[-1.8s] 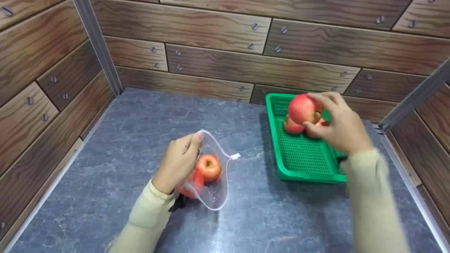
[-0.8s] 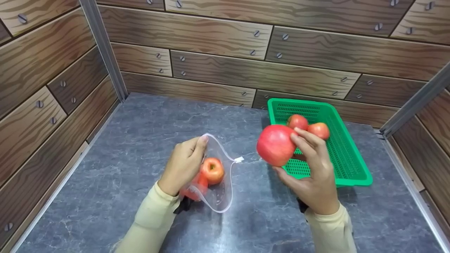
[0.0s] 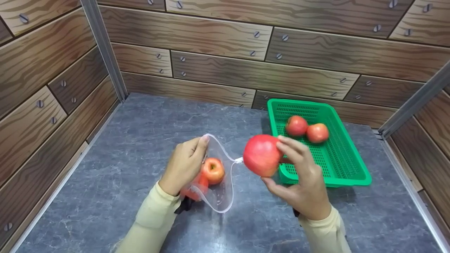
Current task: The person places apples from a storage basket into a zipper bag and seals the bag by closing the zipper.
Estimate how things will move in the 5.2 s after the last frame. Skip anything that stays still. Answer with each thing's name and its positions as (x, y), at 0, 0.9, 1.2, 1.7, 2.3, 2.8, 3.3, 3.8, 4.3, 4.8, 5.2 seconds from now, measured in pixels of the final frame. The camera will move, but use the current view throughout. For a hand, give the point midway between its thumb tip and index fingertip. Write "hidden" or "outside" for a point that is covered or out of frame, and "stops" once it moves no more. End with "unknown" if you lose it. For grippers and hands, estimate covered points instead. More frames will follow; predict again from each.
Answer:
red apple: (263, 155) (214, 166) (209, 162) stops
red apple: (318, 133) (318, 133) (318, 133) (318, 133) (318, 133) (318, 133) (317, 132) (314, 140) (312, 146) stops
right hand: (275, 163) (221, 175) (250, 158) (259, 165) (262, 164) (270, 162) (316, 129) (319, 138) (313, 147) stops

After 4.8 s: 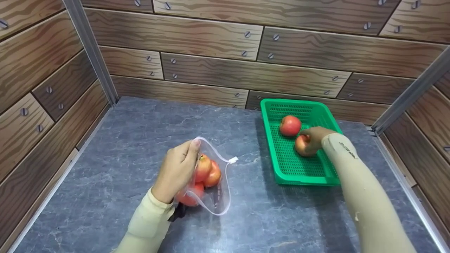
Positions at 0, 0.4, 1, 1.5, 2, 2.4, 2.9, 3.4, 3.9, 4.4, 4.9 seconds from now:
red apple: (306, 145) (304, 144) (295, 116) (271, 142) (267, 146) (264, 150) (222, 177) (216, 177) (214, 193) stops
right hand: (306, 147) (306, 146) (303, 122) (279, 149) (278, 155) (275, 158) (234, 181) (224, 181) (257, 161) (259, 160) (261, 160)

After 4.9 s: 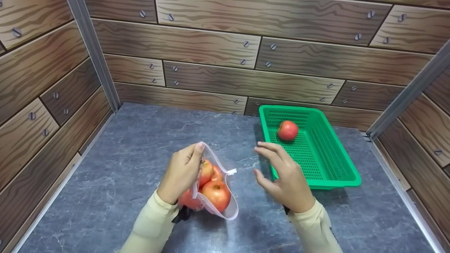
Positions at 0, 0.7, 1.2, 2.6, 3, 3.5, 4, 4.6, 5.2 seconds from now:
red apple: (288, 131) (288, 131) (288, 131) (290, 152) (289, 149) (290, 135) (274, 159) (246, 174) (217, 183)
right hand: (261, 162) (273, 160) (294, 135) (288, 150) (288, 149) (296, 139) (281, 165) (254, 178) (224, 190)

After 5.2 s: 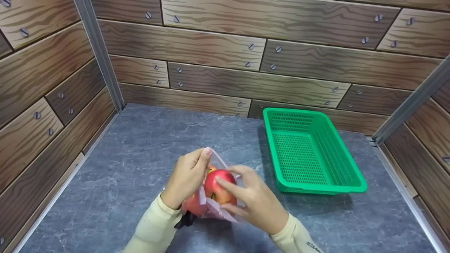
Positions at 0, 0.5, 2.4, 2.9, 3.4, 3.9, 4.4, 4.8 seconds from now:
clear zipper bag: (212, 192) (215, 189) (235, 192) (227, 195) (224, 204) (230, 206) (230, 197) (226, 190)
red apple: (223, 202) (226, 205) (256, 214) (247, 220) (252, 221) (252, 218) (250, 215) (247, 210)
red apple: (220, 187) (216, 185) (217, 172) (202, 179) (196, 198) (193, 190) (201, 181) (199, 173)
left hand: (215, 161) (213, 158) (208, 165) (209, 159) (285, 179) (266, 172) (208, 165) (189, 155)
right hand: (226, 194) (255, 171) unknown

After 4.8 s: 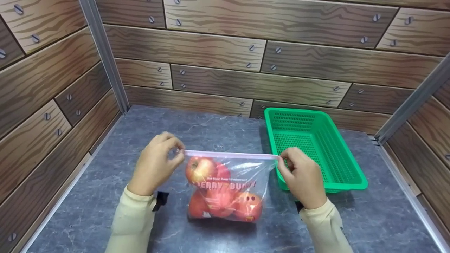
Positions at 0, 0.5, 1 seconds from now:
red apple: (248, 207) (240, 215) (244, 210)
left hand: (191, 154) (193, 148) (212, 192)
right hand: (286, 164) (264, 170) (262, 177)

